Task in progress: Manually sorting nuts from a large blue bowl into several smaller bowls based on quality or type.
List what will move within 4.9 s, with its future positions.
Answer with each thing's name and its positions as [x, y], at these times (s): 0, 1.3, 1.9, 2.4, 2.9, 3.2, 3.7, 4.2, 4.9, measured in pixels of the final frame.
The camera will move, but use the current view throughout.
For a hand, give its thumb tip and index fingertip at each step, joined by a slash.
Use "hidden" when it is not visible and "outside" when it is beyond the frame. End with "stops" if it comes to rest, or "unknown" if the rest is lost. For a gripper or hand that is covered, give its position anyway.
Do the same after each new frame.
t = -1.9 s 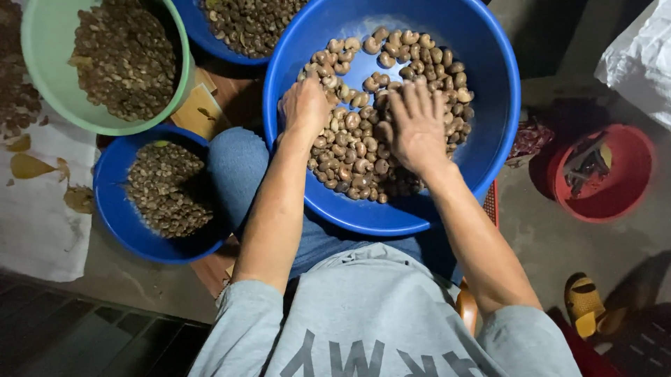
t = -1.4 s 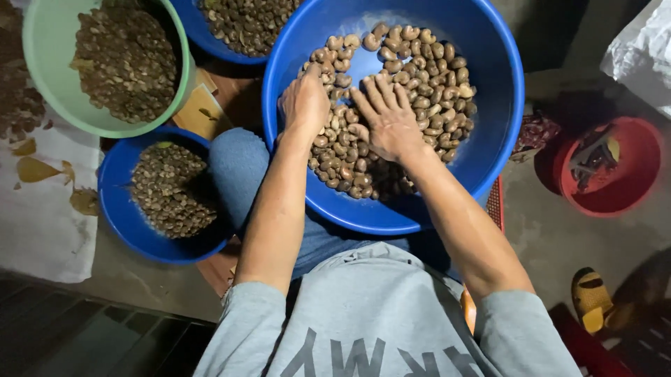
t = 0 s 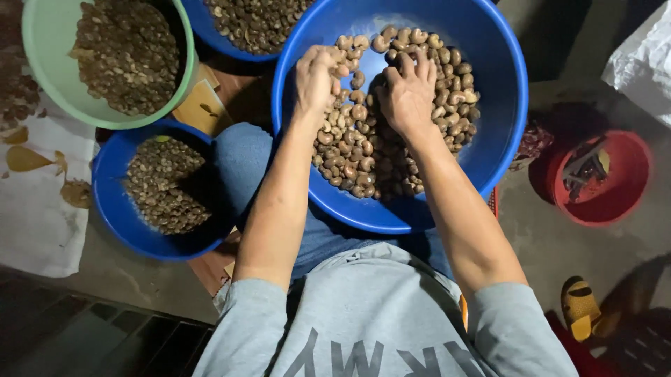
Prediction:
handful of cashew nuts: [333, 69] [270, 101] [283, 100] hidden hidden hidden [290, 80] [300, 94] hidden
small bunch of cashew nuts: hidden hidden hidden hidden [449, 94] [435, 95] hidden hidden [422, 97]
left hand: [328, 59]/[341, 57] [271, 70]/[276, 59] [285, 70]/[291, 63] [334, 82]/[330, 56] [335, 79]/[334, 67] [337, 70]/[336, 65] [284, 52]/[305, 53] [301, 60]/[308, 65] [321, 96]/[324, 105]
right hand: [381, 88]/[390, 75] [351, 93]/[329, 67] [344, 74]/[344, 52] [359, 71]/[363, 59] [470, 65]/[451, 86] [450, 71]/[433, 76] [362, 103]/[362, 101] [350, 103]/[356, 95] [436, 63]/[423, 76]

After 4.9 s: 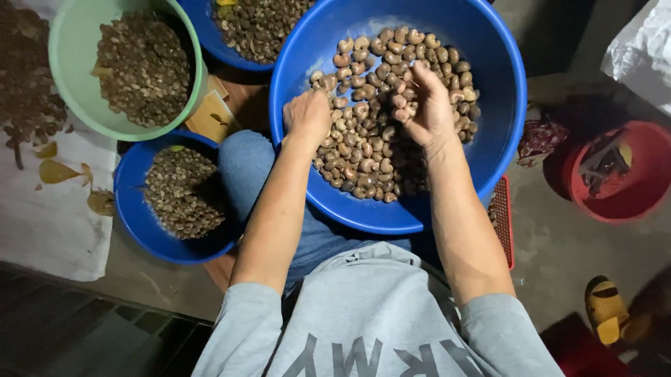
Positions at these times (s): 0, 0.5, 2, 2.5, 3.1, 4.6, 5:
left hand: [316, 104]/[319, 113] [319, 87]/[316, 72] [344, 111]/[352, 86] [338, 109]/[349, 92] [280, 53]/[307, 51] [288, 67]/[299, 71] [303, 74]/[312, 73]
right hand: [421, 65]/[410, 78] [429, 66]/[416, 75] [414, 72]/[409, 79] [400, 78]/[396, 80] [383, 73]/[386, 57] [339, 117]/[339, 103] [332, 98]/[331, 105]

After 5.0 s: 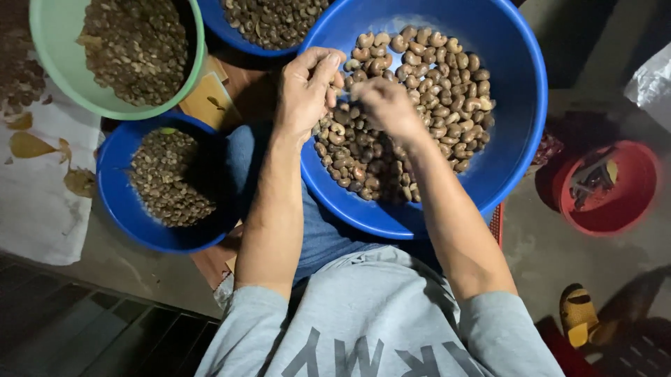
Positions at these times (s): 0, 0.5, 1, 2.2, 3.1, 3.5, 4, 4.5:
handful of cashew nuts: [333, 84] hidden hidden [446, 140] hidden hidden hidden hidden
small bunch of cashew nuts: hidden [458, 112] [442, 116] hidden hidden hidden hidden hidden
left hand: [335, 61]/[344, 61] [329, 92]/[323, 85] [332, 100]/[326, 94] [391, 110]/[393, 99] [354, 100]/[362, 88] [328, 75]/[329, 63] [327, 80]/[328, 69] [327, 113]/[325, 97]
right hand: [357, 89]/[353, 96] [487, 78]/[463, 92] [457, 85]/[442, 93] [467, 108]/[434, 114] [514, 224]/[502, 220] [508, 159]/[507, 142] [347, 130]/[327, 108] [437, 78]/[424, 74]

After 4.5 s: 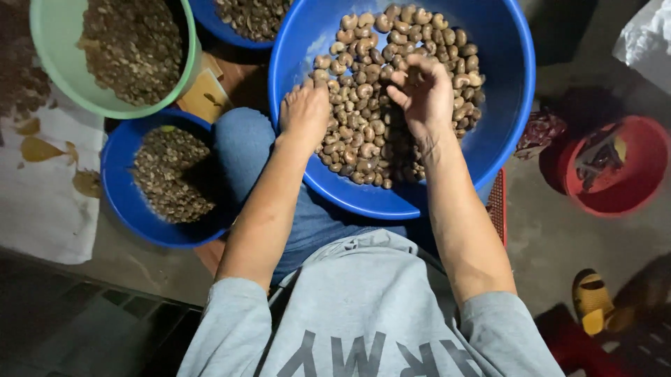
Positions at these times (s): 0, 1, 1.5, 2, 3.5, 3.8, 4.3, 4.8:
left hand: [318, 104]/[316, 88] [332, 94]/[329, 98] [326, 87]/[328, 91] [334, 62]/[345, 65] [343, 84]/[341, 85] [348, 92]/[343, 94] [287, 62]/[309, 48] [299, 66]/[303, 59]
right hand: [425, 61]/[413, 58] [366, 117]/[367, 99] [380, 100]/[383, 99] [379, 113]/[372, 90] [379, 111]/[383, 100] [378, 107]/[384, 104] [368, 122]/[364, 110] [323, 133]/[325, 109]

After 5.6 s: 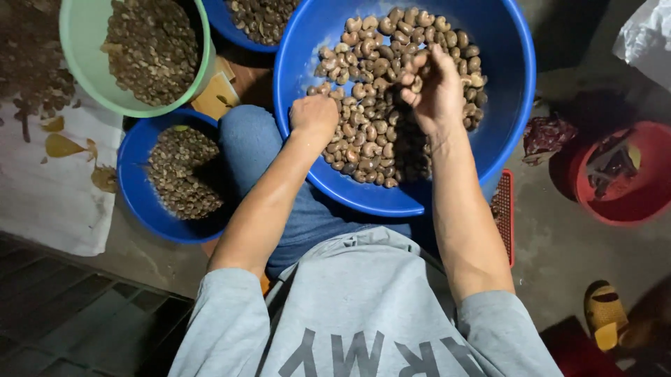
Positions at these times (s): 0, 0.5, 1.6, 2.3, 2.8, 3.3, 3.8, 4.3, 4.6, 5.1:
handful of cashew nuts: hidden hidden [290, 70] [290, 67] [287, 71] [286, 74] [310, 75] [313, 78] [315, 80] [318, 84]
left hand: [324, 107]/[321, 115] [323, 112]/[319, 119] [285, 46]/[294, 36] [288, 38]/[297, 40] [292, 43]/[298, 34] [292, 46]/[300, 34] [336, 67]/[339, 70] [335, 98]/[326, 97] [332, 105]/[332, 103] [326, 60]/[345, 61]
right hand: [441, 48]/[422, 64] [405, 66]/[400, 65] [343, 123]/[334, 114] [386, 86]/[388, 86] outside [383, 57]/[381, 62] [331, 140]/[336, 128] [390, 113]/[393, 113] [415, 81]/[412, 87] [365, 96]/[368, 105]

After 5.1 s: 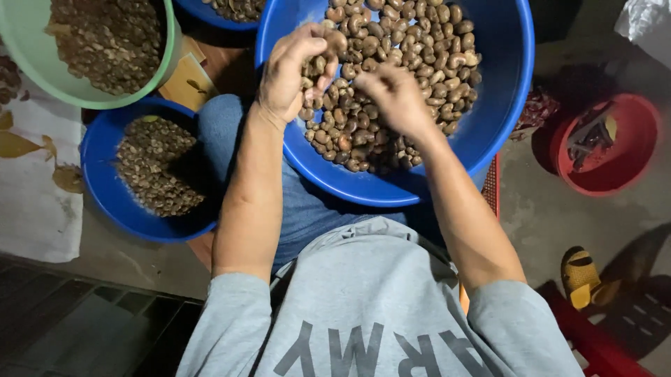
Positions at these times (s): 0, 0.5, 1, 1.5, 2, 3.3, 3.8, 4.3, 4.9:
handful of cashew nuts: [313, 69] [308, 66] [313, 68] [350, 102] [433, 96] hidden hidden hidden hidden
left hand: [321, 42]/[342, 42] [311, 32]/[323, 38] [324, 37]/[326, 40] [357, 63]/[363, 72] [321, 41]/[338, 27] [339, 98]/[339, 94] [328, 100]/[334, 95] [322, 114]/[320, 119] [318, 122]/[317, 120]
right hand: [361, 80]/[364, 90] [347, 111]/[346, 69] [367, 67]/[354, 73] [371, 62]/[334, 71] [460, 61]/[426, 67] [509, 127]/[515, 114] [458, 117]/[462, 96] [459, 108]/[467, 89] [475, 103]/[478, 87]

